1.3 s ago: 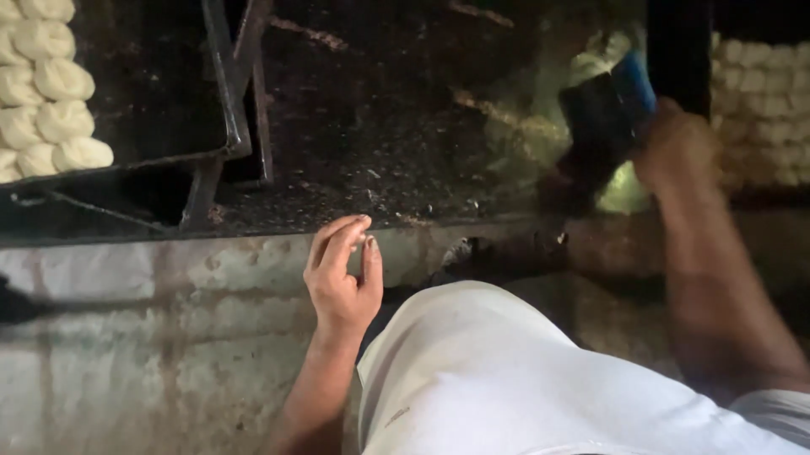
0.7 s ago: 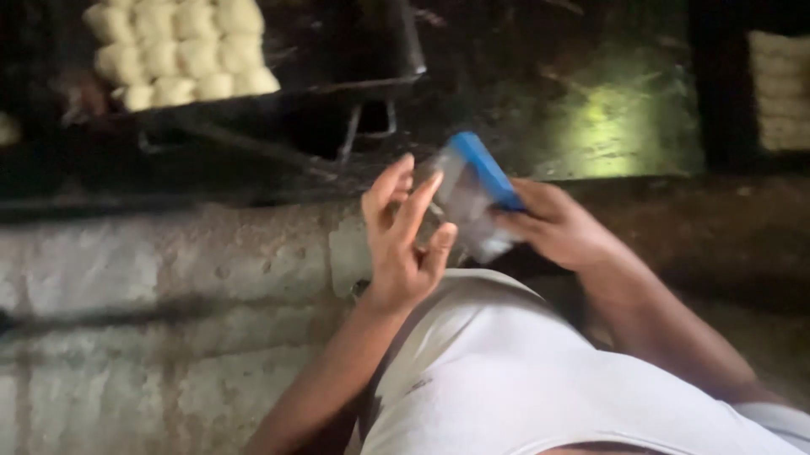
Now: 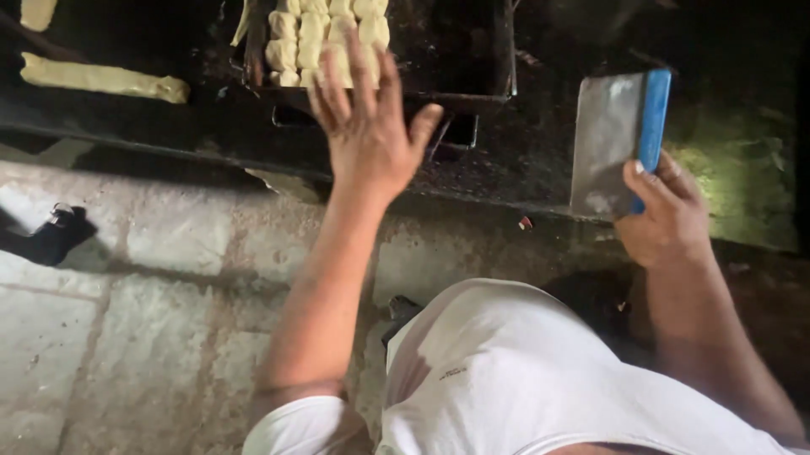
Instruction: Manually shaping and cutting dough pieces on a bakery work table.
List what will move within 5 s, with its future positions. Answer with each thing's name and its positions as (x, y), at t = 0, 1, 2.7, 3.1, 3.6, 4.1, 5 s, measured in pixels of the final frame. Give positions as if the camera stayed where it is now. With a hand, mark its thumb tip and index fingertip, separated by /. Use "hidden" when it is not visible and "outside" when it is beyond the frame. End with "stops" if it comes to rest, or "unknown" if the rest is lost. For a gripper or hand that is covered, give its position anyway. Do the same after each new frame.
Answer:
metal dough scraper with blue handle: (620, 142) (505, 50) (781, 62) stops
left hand: (449, 125)/(393, 51) (269, 189)/(279, 164) (503, 184)/(491, 161) (502, 183)/(491, 160) (502, 176)/(489, 156) (506, 165)/(492, 145) (515, 192)/(485, 157)
right hand: (639, 177)/(637, 156) (512, 70)/(492, 59) outside outside unknown

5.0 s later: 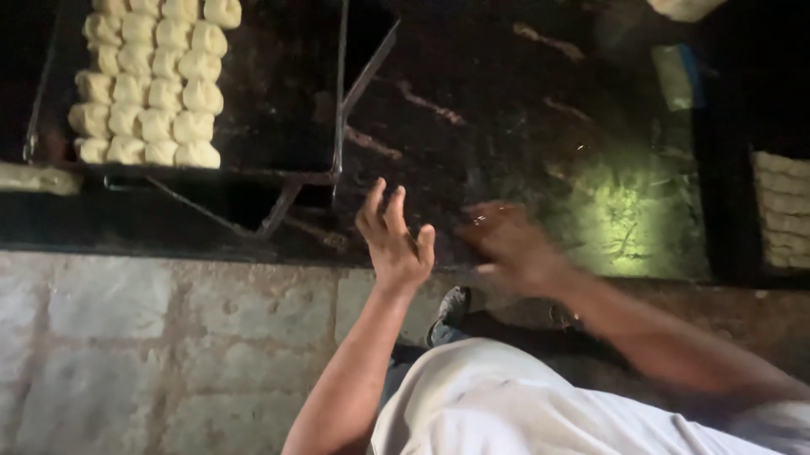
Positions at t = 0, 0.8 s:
left hand: (428, 224)/(398, 187) (445, 220)/(423, 189)
right hand: (485, 257)/(475, 215) (584, 235)/(611, 201)

